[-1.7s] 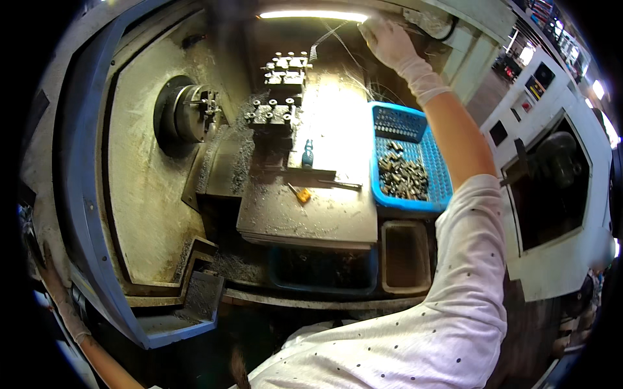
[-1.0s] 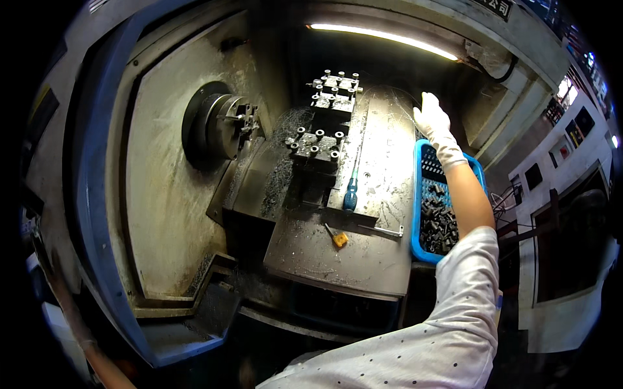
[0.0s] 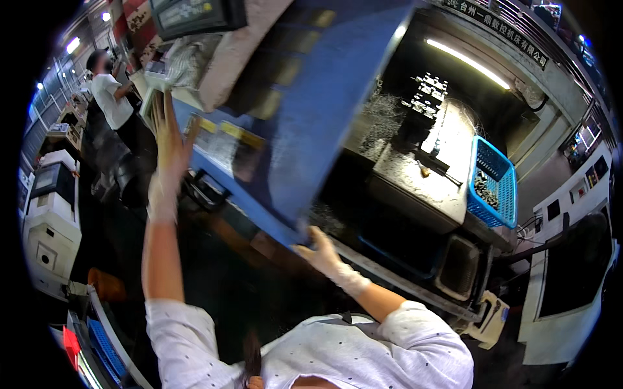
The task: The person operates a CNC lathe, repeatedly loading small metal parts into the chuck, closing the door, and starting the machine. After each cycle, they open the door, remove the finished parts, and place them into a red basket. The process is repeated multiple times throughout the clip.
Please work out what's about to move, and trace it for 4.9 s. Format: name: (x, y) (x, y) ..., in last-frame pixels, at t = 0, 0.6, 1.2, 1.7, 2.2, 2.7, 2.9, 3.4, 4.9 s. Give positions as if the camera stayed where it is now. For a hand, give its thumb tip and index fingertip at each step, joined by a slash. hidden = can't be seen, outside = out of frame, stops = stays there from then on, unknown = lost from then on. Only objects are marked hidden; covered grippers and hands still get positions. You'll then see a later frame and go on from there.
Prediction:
blue sliding lathe door: (297, 112) (347, 145) hidden hidden hidden hidden hidden hidden hidden
air blow gun with hose: hidden hidden hidden hidden hidden hidden (105, 313) (87, 305) hidden
left hand: (197, 117)/(169, 89) (97, 353)/(83, 358) unknown
right hand: (295, 245)/(303, 232) (308, 247)/(316, 237) (52, 307)/(53, 309) unknown

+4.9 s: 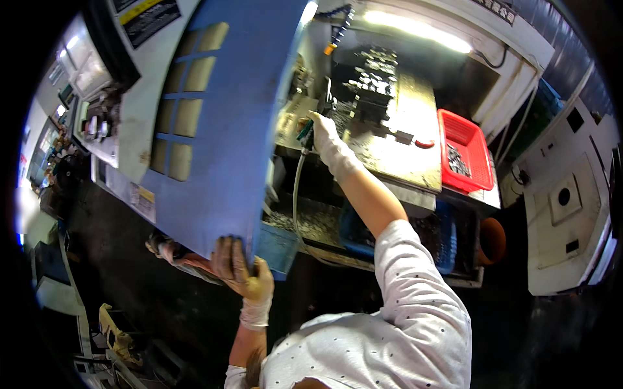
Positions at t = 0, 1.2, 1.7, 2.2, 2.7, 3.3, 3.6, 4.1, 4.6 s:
blue sliding lathe door with window grid: (222, 126) (188, 147) (204, 137) (210, 135) (218, 138) (225, 136) (220, 138) stops
small metal blank: hidden (411, 245) (312, 136) (301, 120) (293, 109) hidden hidden hidden hidden
left hand: (247, 258)/(234, 239) (212, 268)/(187, 260) (230, 266)/(208, 253) (240, 282)/(221, 270) (243, 284)/(224, 272) (251, 274)/(234, 268) (158, 265)/(140, 248) (93, 150)/(81, 132) (89, 161)/(83, 132)
right hand: (307, 115)/(302, 121) (409, 248)/(408, 244) (312, 128)/(310, 133) (303, 89)/(293, 95) (299, 87)/(294, 100) (294, 95)/(307, 82) (303, 97)/(312, 87) (307, 90)/(316, 82) (310, 90)/(319, 83)

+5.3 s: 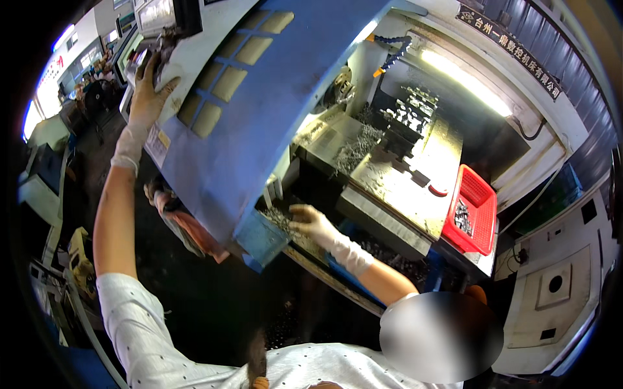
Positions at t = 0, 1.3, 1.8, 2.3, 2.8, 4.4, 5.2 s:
blue sliding lathe door with small windows: hidden (109, 69) (109, 69) (109, 69) (121, 51) (127, 45) (127, 46)
left hand: (177, 78)/(160, 51) (113, 255)/(116, 257) (114, 253)/(118, 258) (111, 112)/(112, 109) (116, 71)/(111, 68) stops
right hand: (292, 223)/(294, 207) (232, 193)/(239, 192) (150, 146)/(152, 147) (141, 107)/(142, 106) (156, 53)/(156, 54) (180, 85)/(183, 84) (170, 107)/(172, 109)

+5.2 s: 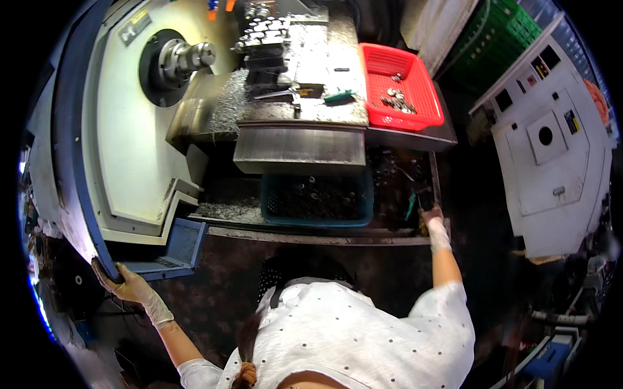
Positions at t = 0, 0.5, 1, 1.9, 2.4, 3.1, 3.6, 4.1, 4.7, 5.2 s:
blue sliding lathe door with small windows: (76, 151) (76, 163) (77, 181) (76, 193) (77, 200) (79, 205) (79, 196) (83, 179) (90, 159) (84, 179)
air blow gun with green trigger: (421, 199) (227, 96) (207, 89) (408, 212) hidden hidden hidden hidden hidden hidden
small round metal blank: hidden hidden hidden hidden hidden (314, 203) (320, 201) (187, 139) (228, 46) hidden
left hand: (112, 264)/(92, 261) (119, 265)/(97, 257) (123, 265)/(100, 257) (114, 264)/(92, 259) (116, 263)/(92, 258) (117, 267)/(95, 262) (117, 269)/(95, 265) (121, 272)/(102, 269) (135, 271)/(116, 270) (57, 256)/(44, 252)
right hand: (419, 209)/(421, 209) (225, 99)/(217, 108) (203, 78)/(200, 85) (419, 202)/(416, 202) (307, 201)/(307, 196) (314, 213)/(311, 205) (319, 206)/(317, 199) (200, 145)/(193, 135) (218, 55)/(234, 43) (224, 50)/(239, 40)

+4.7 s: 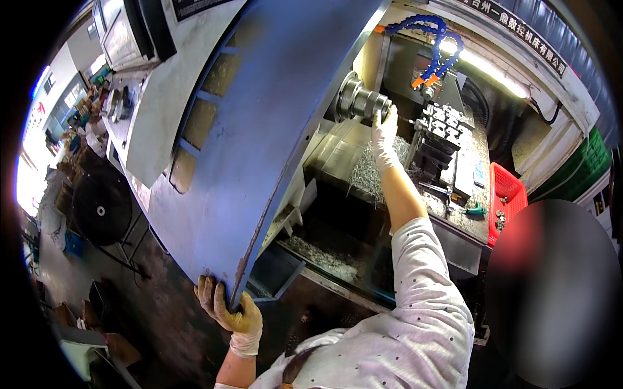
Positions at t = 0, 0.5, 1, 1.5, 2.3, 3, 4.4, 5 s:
blue sliding lathe door with small windows: (253, 151) (231, 167) (231, 167) (231, 167) (231, 167) hidden hidden hidden
left hand: (233, 291)/(216, 284) (115, 212)/(96, 194) (107, 117)/(116, 83) (116, 105)/(118, 94) unknown
right hand: (378, 110)/(393, 106) (384, 108)/(398, 107) (378, 109)/(393, 115) (343, 167)/(339, 163) outside unknown

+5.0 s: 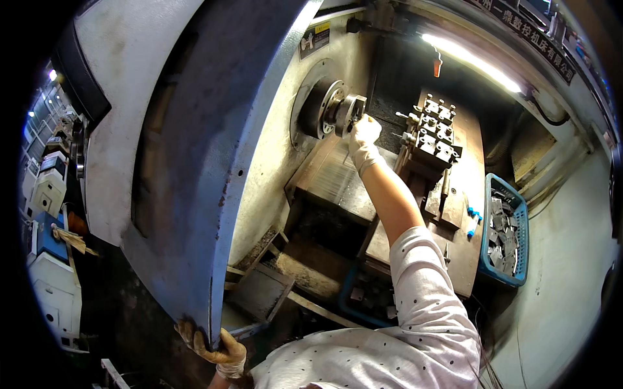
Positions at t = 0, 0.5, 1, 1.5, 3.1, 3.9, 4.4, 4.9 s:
metal hex key: (357, 120) (356, 127) (363, 131) (353, 130) (354, 136) (349, 141) (352, 140) (354, 145)
left hand: (214, 333)/(194, 329) (219, 329)/(198, 325) (223, 328)/(203, 323) (223, 338)/(194, 333) (356, 102)/(352, 103) (353, 106)/(349, 99) (356, 104)/(351, 92) (359, 99)/(354, 98)
right hand: (363, 114)/(359, 116) (360, 122)/(351, 127) (359, 133)/(356, 131) (340, 139)/(339, 138) (329, 169)/(334, 169) (328, 154)/(324, 161) (334, 154)/(331, 163) (350, 158)/(350, 162)

